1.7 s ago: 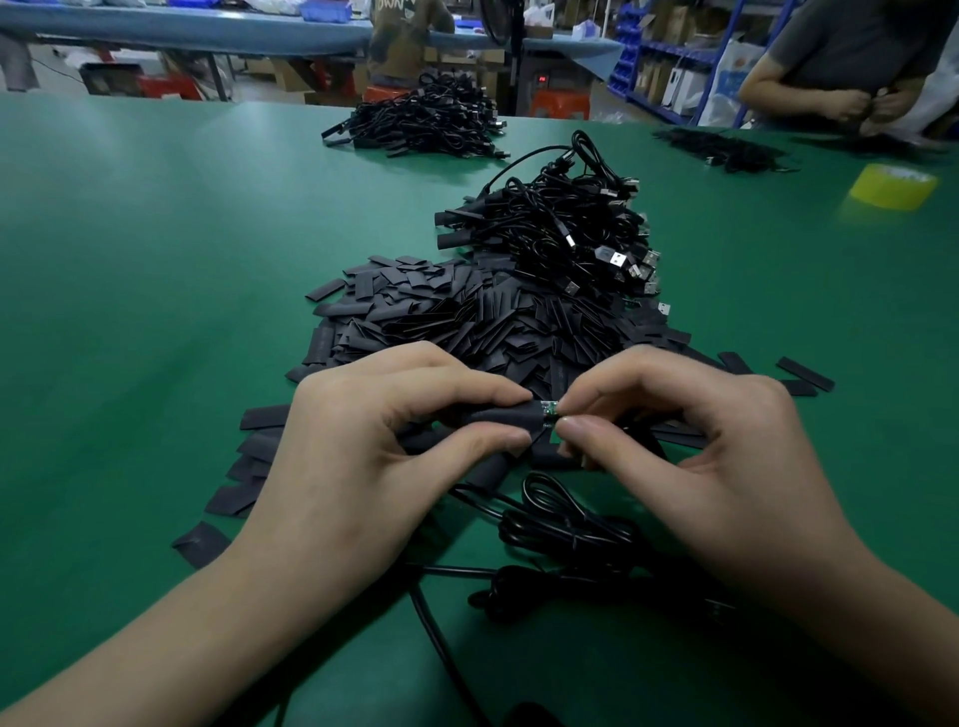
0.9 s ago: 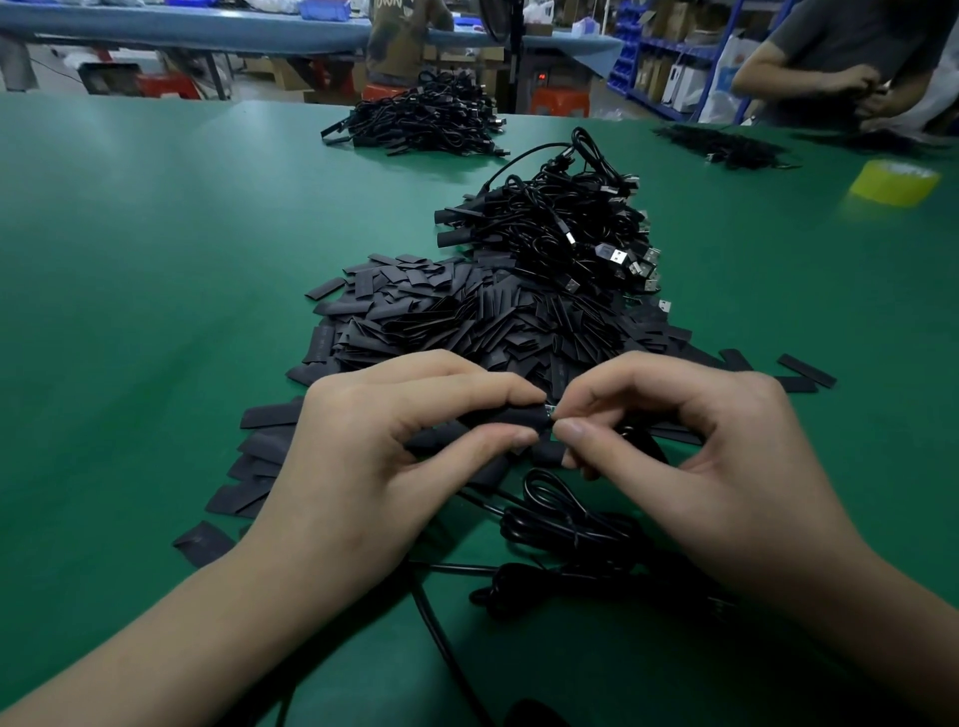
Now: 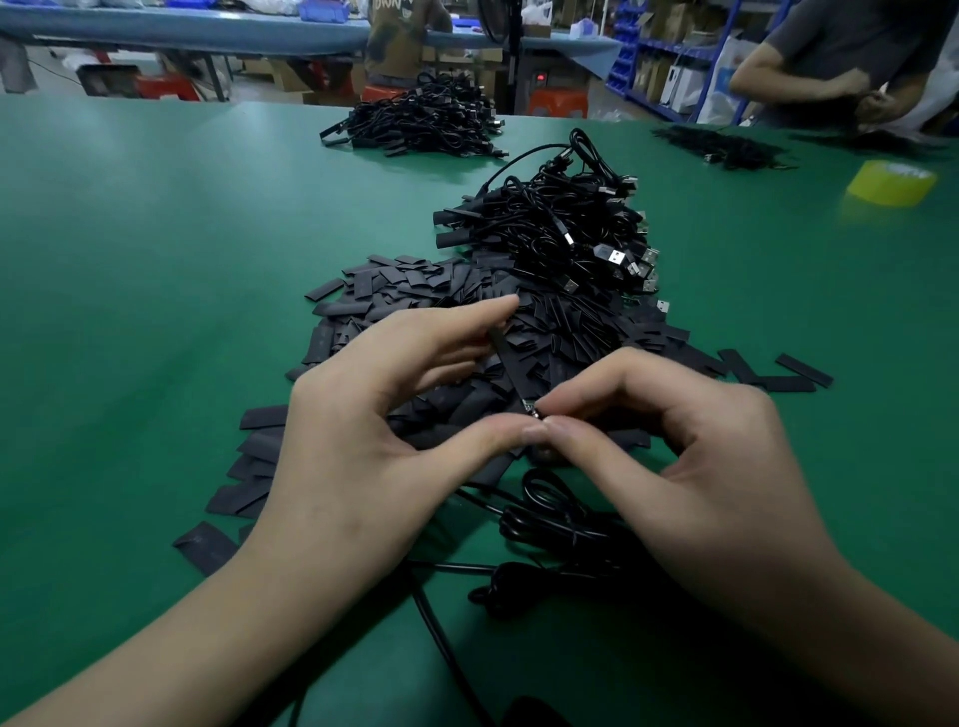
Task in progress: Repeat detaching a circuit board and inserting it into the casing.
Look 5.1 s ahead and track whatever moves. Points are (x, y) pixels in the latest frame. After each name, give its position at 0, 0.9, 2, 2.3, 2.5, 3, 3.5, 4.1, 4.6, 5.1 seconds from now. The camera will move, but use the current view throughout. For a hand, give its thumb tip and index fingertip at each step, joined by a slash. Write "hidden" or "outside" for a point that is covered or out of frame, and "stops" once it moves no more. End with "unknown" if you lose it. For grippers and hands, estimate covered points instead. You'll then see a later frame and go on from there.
black USB cable with small circuit board: (539, 415) (565, 443) (569, 458) (570, 457) (573, 455) (570, 443) (549, 427) (539, 436) (536, 438) (546, 419)
flat black sleeve casing: (512, 367) (559, 409) (562, 426) (560, 420) (563, 416) (560, 407) (534, 412) (530, 418) (530, 415) (532, 379)
left hand: (538, 420)/(509, 297) (580, 443)/(577, 322) (598, 475)/(562, 375) (597, 472)/(562, 352) unknown
right hand: (545, 420)/(541, 417) (557, 409)/(545, 440) (571, 420)/(542, 419) (567, 422)/(541, 417) (575, 419)/(547, 414) (574, 412)/(546, 410) (561, 439)/(542, 409) (546, 453)/(539, 424) (541, 444)/(538, 422) (561, 428)/(553, 406)

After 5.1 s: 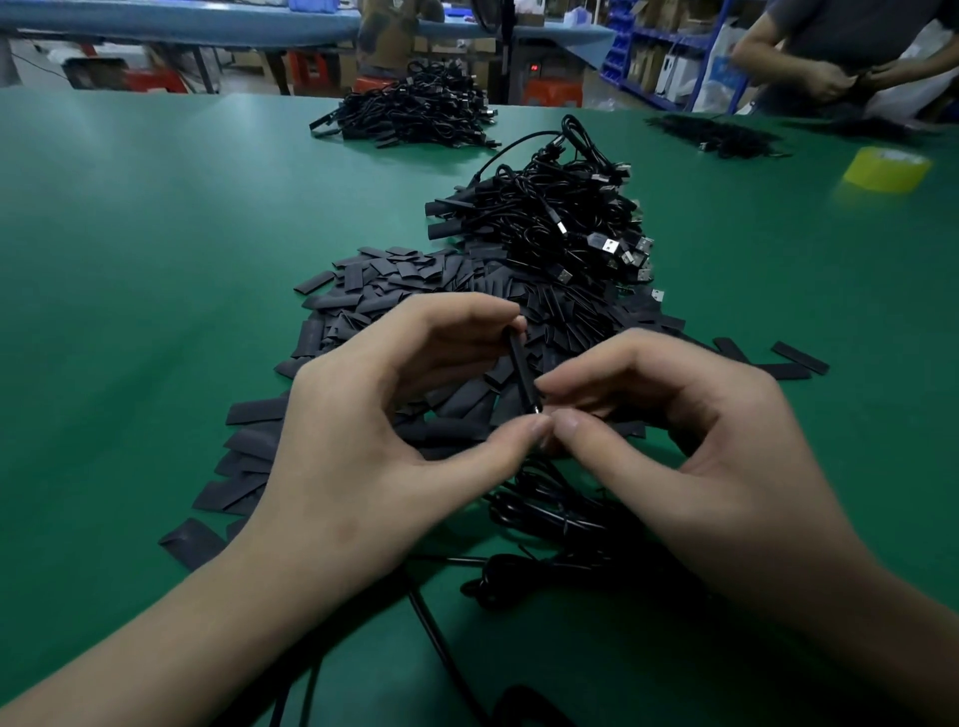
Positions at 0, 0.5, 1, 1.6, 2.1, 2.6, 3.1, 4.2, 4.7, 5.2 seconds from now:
black USB cable with small circuit board: (538, 409) (549, 424) (552, 433) (559, 390) hidden hidden hidden hidden hidden hidden
black USB cable with small circuit board: (554, 511) (554, 511) (554, 511) (554, 511) (554, 511) (554, 511) (570, 478) (577, 481) (674, 443) (794, 395)
black USB cable with small circuit board: hidden hidden hidden hidden hidden hidden hidden hidden (596, 440) (595, 461)
green circuit board panel with black cables: hidden hidden hidden (385, 507) (385, 507) (375, 495) (450, 397) (484, 444) (434, 487) (412, 515)
flat black sleeve casing: (523, 369) (531, 388) (533, 394) (464, 324) hidden hidden hidden hidden hidden hidden
left hand: (547, 415)/(513, 306) (505, 405)/(534, 378) (490, 355)/(510, 360) (483, 356)/(425, 257) (441, 391)/(419, 415) (432, 530)/(431, 455) (470, 418)/(471, 387) (511, 451)/(514, 441) (467, 481)/(486, 457) (466, 442)/(467, 410)
right hand: (553, 418)/(545, 396) (573, 398)/(564, 406) (568, 433)/(563, 437) (552, 423)/(550, 409) (548, 66)/(573, 33) (441, 415)/(457, 436) (508, 414)/(508, 444) (526, 383)/(512, 451) unknown

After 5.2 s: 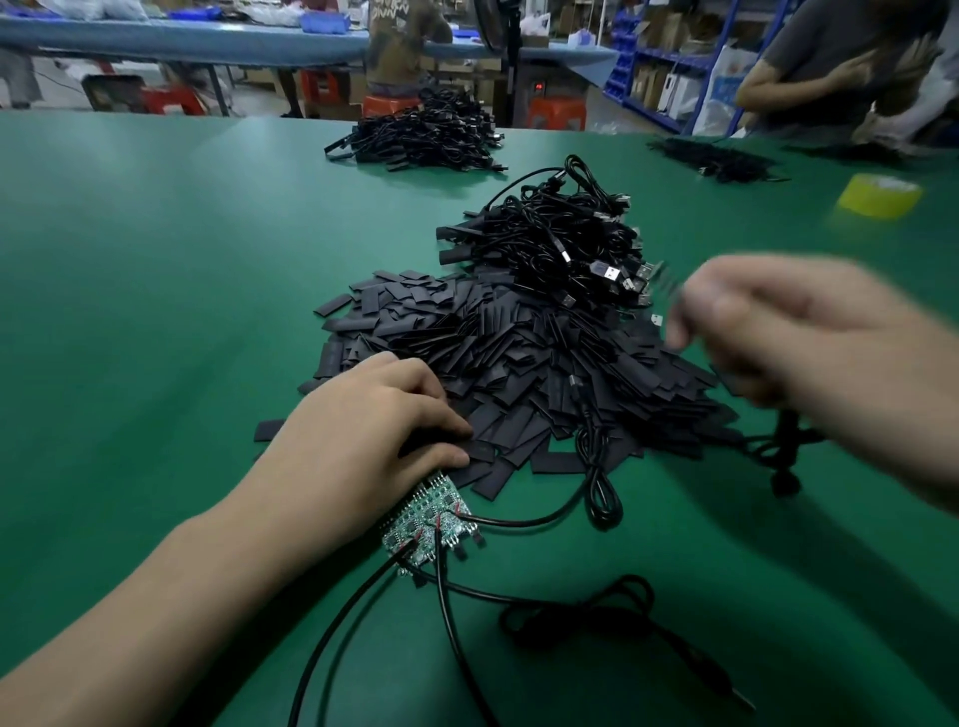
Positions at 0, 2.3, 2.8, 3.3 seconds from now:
black USB cable with small circuit board: (772, 427) (613, 495) (605, 495) (595, 463)
right hand: (676, 283)/(651, 341) (559, 458)/(584, 492) (546, 451)/(551, 468) (558, 439)/(557, 443)

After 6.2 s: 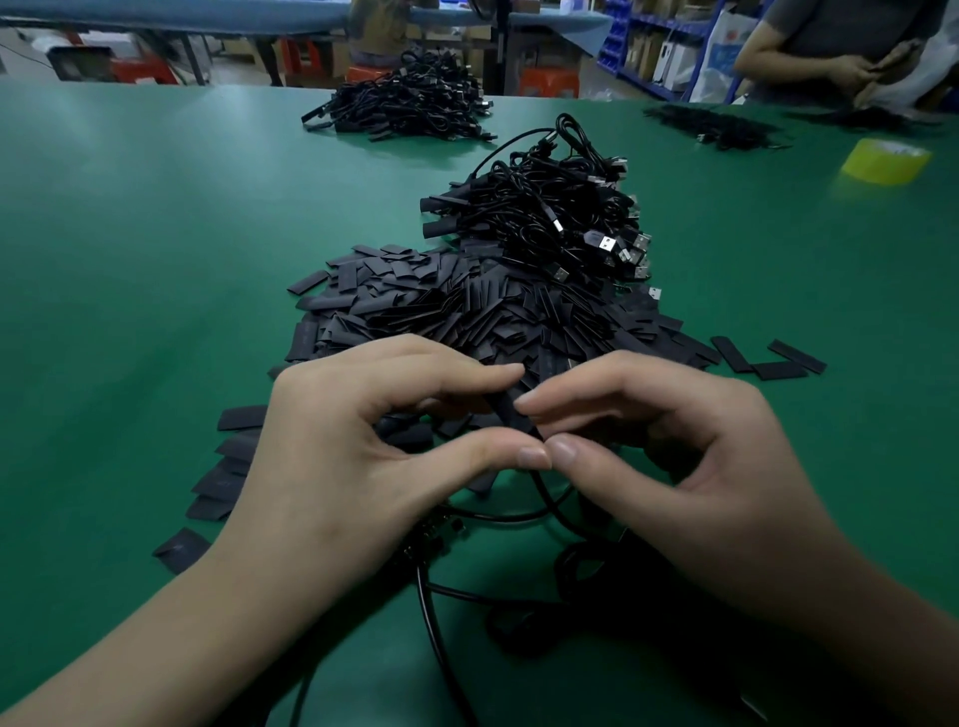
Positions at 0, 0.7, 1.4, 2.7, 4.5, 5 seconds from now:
black USB cable with small circuit board: (539, 511) (539, 511) (539, 511) (529, 476) (839, 484) (632, 434)
green circuit board panel with black cables: (430, 532) (430, 532) (430, 532) (447, 446) (419, 482) (429, 491)
flat black sleeve casing: (514, 412) (513, 417) (495, 386) hidden hidden hidden
left hand: (551, 443)/(524, 373) (511, 445)/(534, 389) (528, 425)/(502, 339) (487, 442)/(470, 410) (492, 463)/(473, 434) (516, 438)/(503, 414)
right hand: (552, 445)/(530, 412) (537, 449)/(521, 425) (545, 440)/(527, 409) (477, 409)/(505, 459) (617, 337)/(620, 379) (513, 410)/(538, 458)

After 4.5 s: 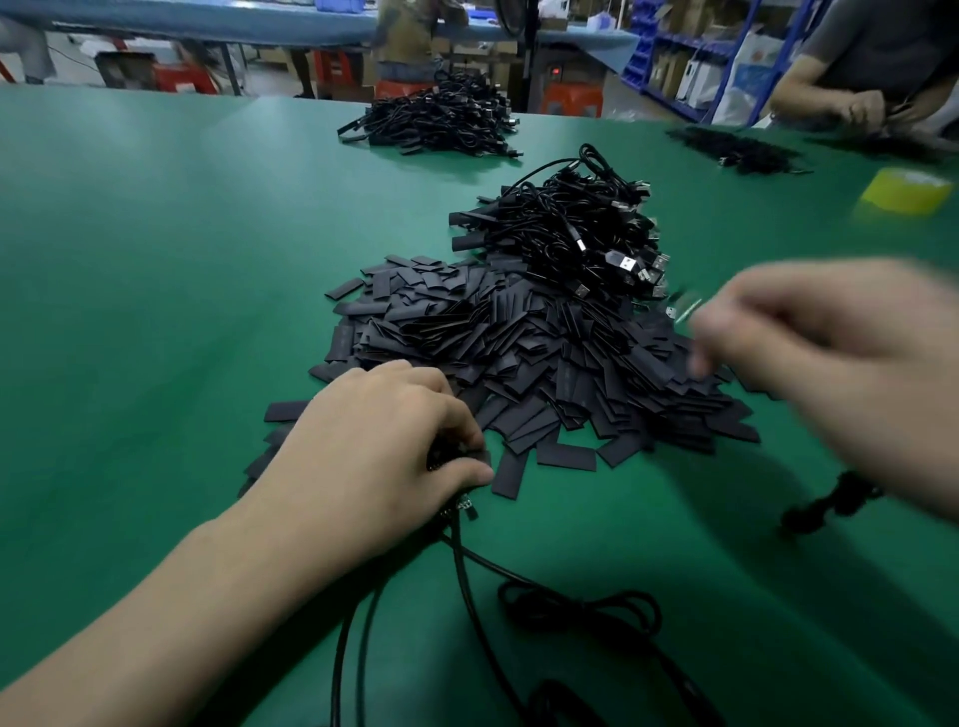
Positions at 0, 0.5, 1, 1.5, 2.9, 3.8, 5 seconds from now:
black USB cable with small circuit board: (832, 495) (646, 443) (571, 405) (564, 423) (559, 439) (559, 434) (556, 420)
flat black sleeve casing: hidden (510, 439) (518, 431) (493, 420) (514, 429) (510, 430) (525, 382)
left hand: (515, 464)/(497, 436) (539, 441)/(528, 419) (538, 460)/(535, 410) (515, 437)/(512, 406) (537, 442)/(552, 408) (537, 448)/(546, 409) (546, 421)/(519, 301)
right hand: (636, 355)/(637, 392) (539, 416)/(558, 461) (561, 402)/(556, 455) (561, 427)/(560, 419) (553, 443)/(560, 453) (560, 439)/(562, 440) (558, 425)/(554, 424)

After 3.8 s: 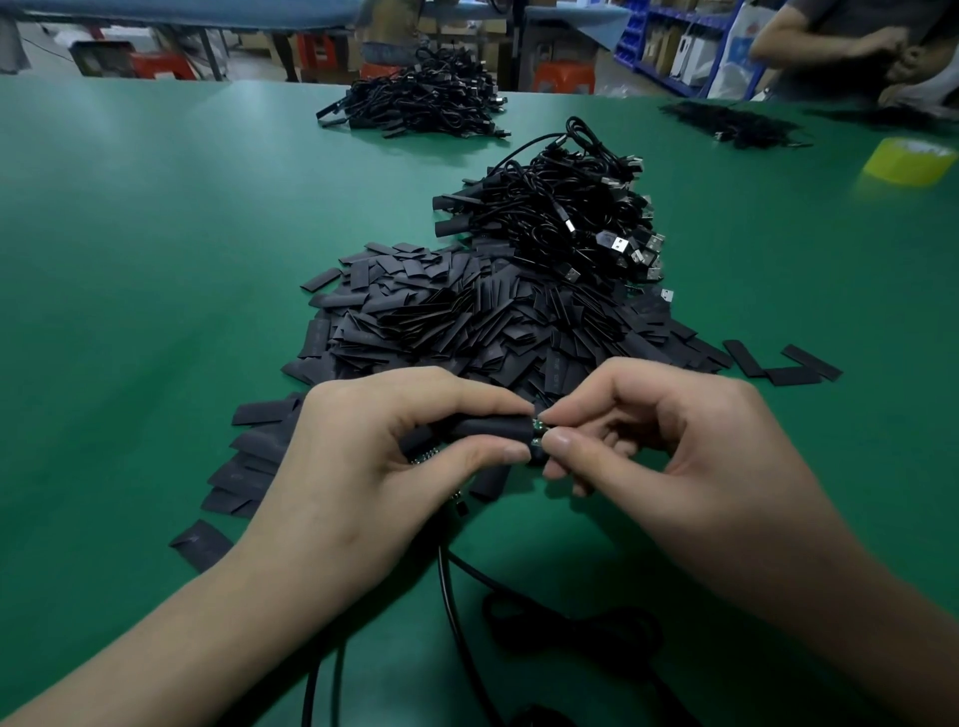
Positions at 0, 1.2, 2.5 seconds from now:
black USB cable with small circuit board: (545, 432) (541, 418) (608, 105)
flat black sleeve casing: (491, 430) (506, 377) (545, 60)
left hand: (521, 449)/(530, 405) (530, 420)/(497, 288) (515, 429)/(479, 328)
right hand: (547, 438)/(548, 440) (543, 423)/(538, 423) (597, 99)/(588, 106)

